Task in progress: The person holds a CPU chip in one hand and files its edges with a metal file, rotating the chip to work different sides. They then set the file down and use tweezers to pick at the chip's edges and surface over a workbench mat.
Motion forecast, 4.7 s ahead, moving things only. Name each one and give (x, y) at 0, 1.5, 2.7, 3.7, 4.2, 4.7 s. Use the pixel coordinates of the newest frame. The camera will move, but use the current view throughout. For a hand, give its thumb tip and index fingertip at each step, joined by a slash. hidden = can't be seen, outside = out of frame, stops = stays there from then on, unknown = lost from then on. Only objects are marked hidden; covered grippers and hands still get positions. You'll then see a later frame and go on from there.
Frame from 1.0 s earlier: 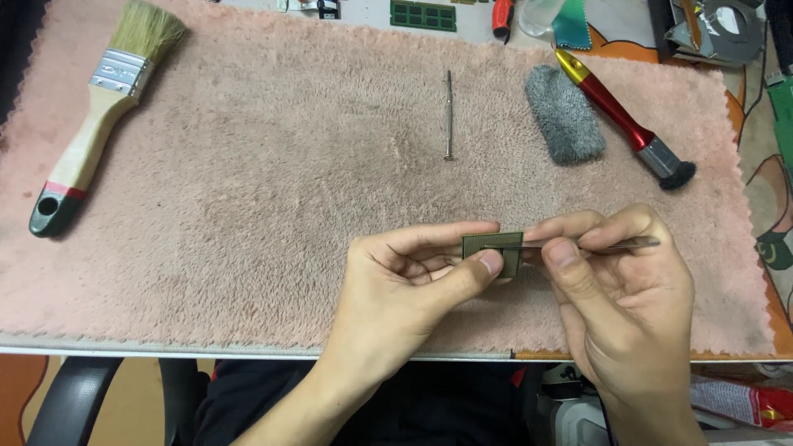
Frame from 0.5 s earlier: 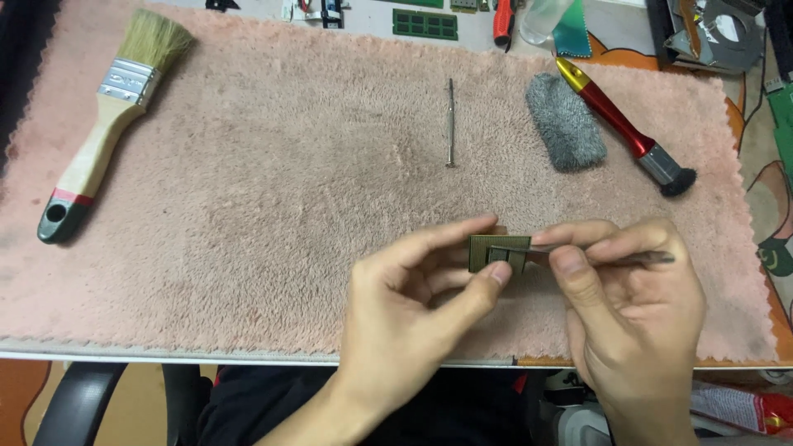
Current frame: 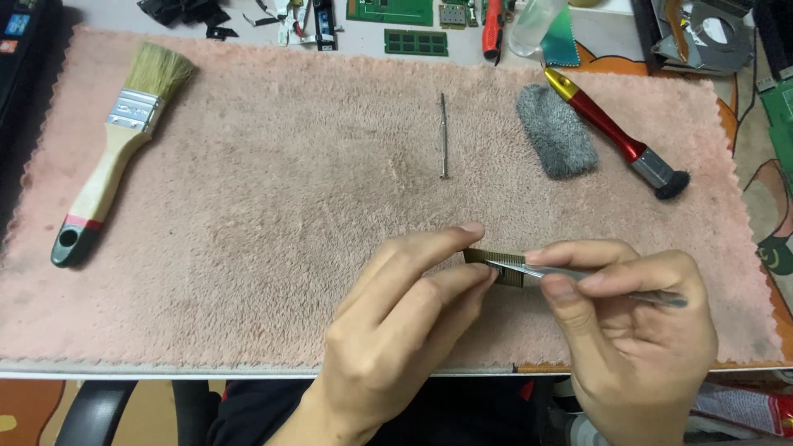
green square CPU chip: (498, 266) (504, 276) (511, 284) (490, 273) (485, 271) (480, 265)
metal tweezers: (585, 280) (591, 271) (587, 268) (593, 258) stops
left hand: (484, 282)/(479, 272) (499, 295)/(497, 252) (511, 331)/(505, 256) (491, 314)/(486, 251) (485, 304)/(482, 243) (480, 284)/(477, 235)
right hand: (551, 278)/(594, 286) (571, 274)/(606, 273) (559, 272)/(592, 265) (581, 258)/(616, 259) (587, 256)/(622, 258) (587, 251)/(618, 253)

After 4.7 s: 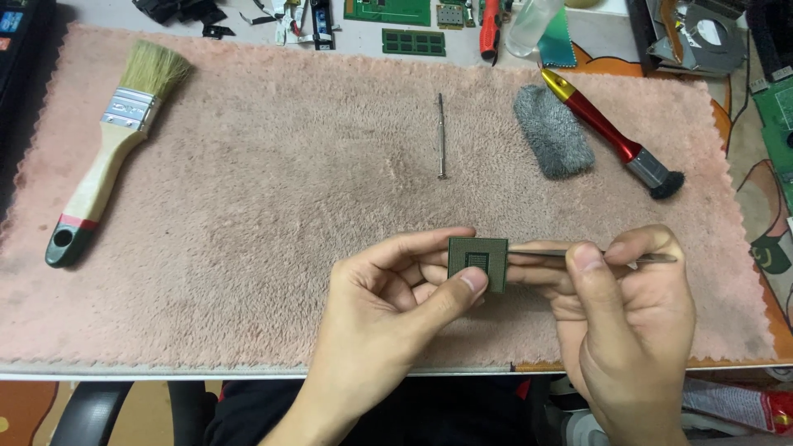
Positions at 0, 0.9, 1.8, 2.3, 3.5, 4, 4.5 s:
green square CPU chip: (477, 264) (473, 261) (470, 265) (468, 268) (492, 277) (492, 277) (481, 276)
metal tweezers: (592, 255) (588, 256) (580, 256) (576, 255) (546, 274) (568, 263) (581, 259)
left hand: (477, 283)/(473, 234) (473, 276)/(470, 232) (471, 284)/(469, 239) (473, 283)/(470, 241) (498, 300)/(498, 256) (494, 296)/(496, 253) (481, 296)/(485, 250)
right hand: (583, 250)/(613, 252) (581, 251)/(612, 253) (575, 250)/(598, 248) (573, 251)/(591, 249) (518, 286)/(550, 283) (551, 271)/(577, 260) (574, 256)/(603, 253)

